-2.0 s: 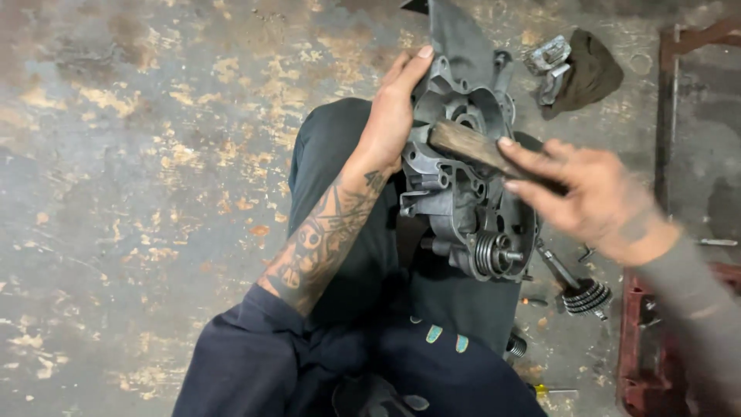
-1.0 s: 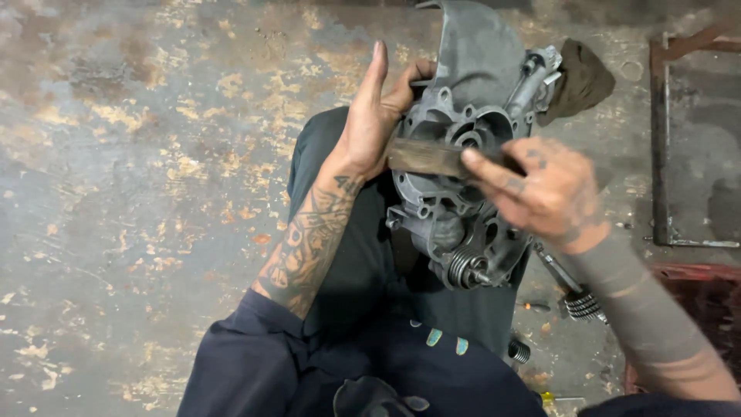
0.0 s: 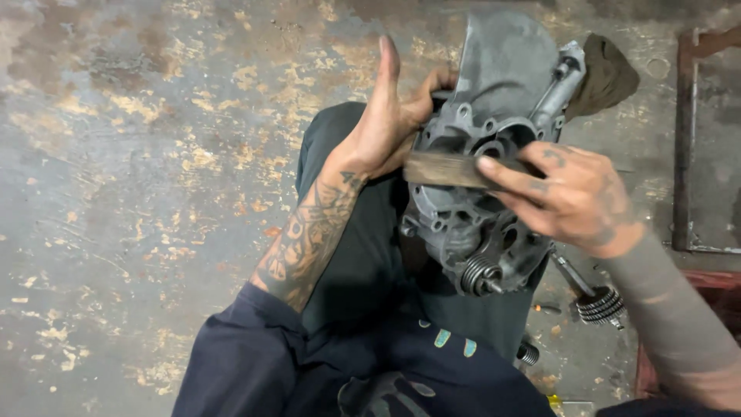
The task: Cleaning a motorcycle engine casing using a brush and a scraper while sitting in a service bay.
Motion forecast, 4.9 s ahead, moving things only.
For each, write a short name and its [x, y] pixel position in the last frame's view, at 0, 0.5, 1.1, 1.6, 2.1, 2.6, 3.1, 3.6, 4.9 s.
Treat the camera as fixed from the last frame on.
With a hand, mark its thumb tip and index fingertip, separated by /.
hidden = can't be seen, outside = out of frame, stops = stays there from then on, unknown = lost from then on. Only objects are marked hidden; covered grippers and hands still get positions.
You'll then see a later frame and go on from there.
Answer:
grey metal engine casing: [489, 162] [481, 161] [478, 156] [479, 158] [474, 160] [469, 162] [472, 161] [465, 169] [499, 190]
wooden-handled wire brush: [480, 173] [496, 186] [502, 166] [476, 168] [503, 149] [507, 138] [512, 138] [602, 210] [562, 220]
left hand: [379, 47]/[477, 88] [399, 64]/[470, 93] [436, 81]/[457, 79] [433, 78]/[450, 80] [424, 74]/[441, 64] [421, 73]/[443, 72] [421, 73]/[430, 69] [402, 83]/[431, 74] [469, 112]/[512, 44]
right hand: [505, 186]/[485, 160] [517, 210]/[494, 168] [521, 169]/[502, 156] [497, 184]/[481, 151] [528, 169]/[502, 134] [533, 158]/[510, 135] [530, 165]/[512, 131] [592, 226]/[618, 199] [550, 234]/[570, 215]

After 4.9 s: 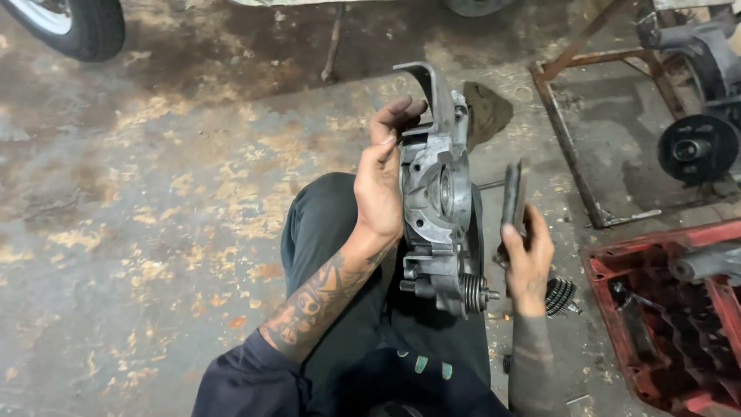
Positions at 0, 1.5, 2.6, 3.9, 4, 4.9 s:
grey metal engine casing: [440, 197] [483, 202] [452, 150] [459, 174] [459, 167] [451, 165]
wooden-handled wire brush: [511, 214] [539, 243] [554, 138] [531, 204] [521, 193] [503, 144]
left hand: [396, 148]/[409, 96] [446, 143]/[442, 108] [426, 94]/[409, 84] [443, 135]/[428, 110] [446, 132]/[434, 102] [432, 119]/[431, 101]
right hand: [506, 228]/[516, 209] [510, 251]/[522, 250] [549, 165]/[550, 167] [541, 228]/[553, 187] [525, 233]/[533, 190] [498, 190]/[513, 141]

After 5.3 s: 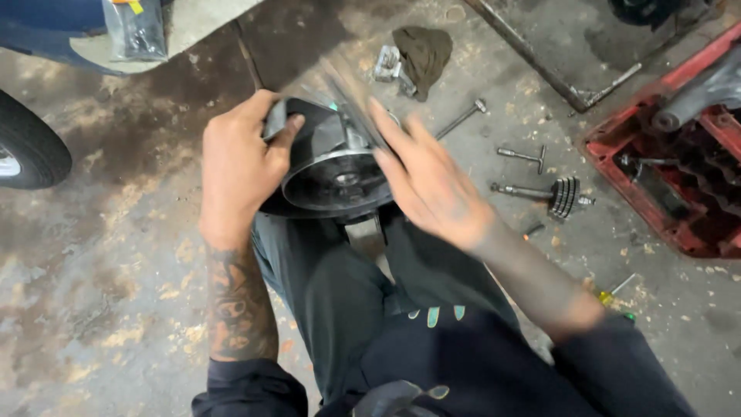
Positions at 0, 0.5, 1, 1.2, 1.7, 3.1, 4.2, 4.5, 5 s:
wooden-handled wire brush: [368, 119] [360, 116] [401, 159] [371, 113] [360, 127] [373, 111] [349, 113] [389, 121] [365, 98]
left hand: [297, 129]/[283, 119] [296, 127]/[283, 117] [287, 119]/[276, 108] [282, 123]/[271, 107] [281, 120]/[271, 102] [284, 122]/[273, 102] [279, 120]/[268, 100] [282, 117]/[274, 98] [280, 119]/[268, 101]
right hand: [384, 166]/[374, 112] [384, 160]/[365, 102] [407, 196]/[396, 142] [386, 167]/[379, 109] [377, 176]/[368, 120] [381, 160]/[381, 108] [369, 165]/[358, 110] [400, 168]/[391, 117] [380, 153]/[373, 99]

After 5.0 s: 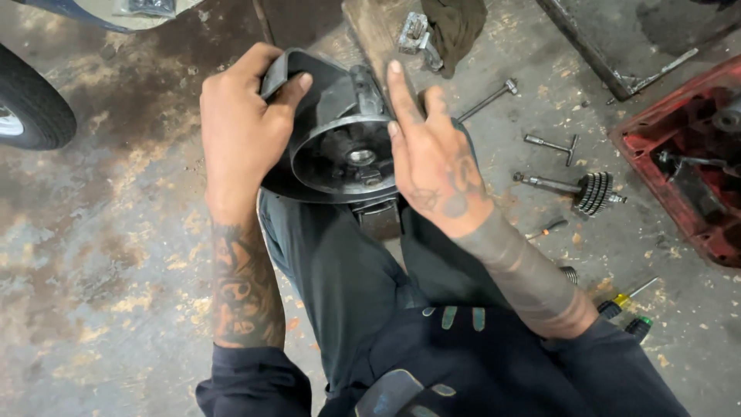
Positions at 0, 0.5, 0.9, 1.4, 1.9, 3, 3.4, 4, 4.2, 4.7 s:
grey metal engine casing: [345, 136] [344, 134] [345, 137] [355, 149] [351, 156] [331, 157] [329, 161] [339, 159] [341, 156] [336, 159]
wooden-handled wire brush: [390, 72] [395, 103] [391, 103] [502, 168] [458, 156] [398, 139] [389, 129] [406, 135] [391, 105] [403, 130]
left hand: [298, 88]/[286, 67] [296, 86]/[285, 64] [297, 88]/[285, 67] [297, 104]/[284, 83] [301, 100]/[287, 85] [302, 86]/[285, 78] stops
right hand: [400, 132]/[398, 73] [408, 160]/[405, 102] [409, 161]/[401, 104] [513, 202]/[517, 151] [464, 212]/[470, 138] [401, 196]/[409, 132] [400, 191]/[402, 127] [414, 200]/[421, 136] [402, 178]/[407, 112] [412, 195]/[415, 134]

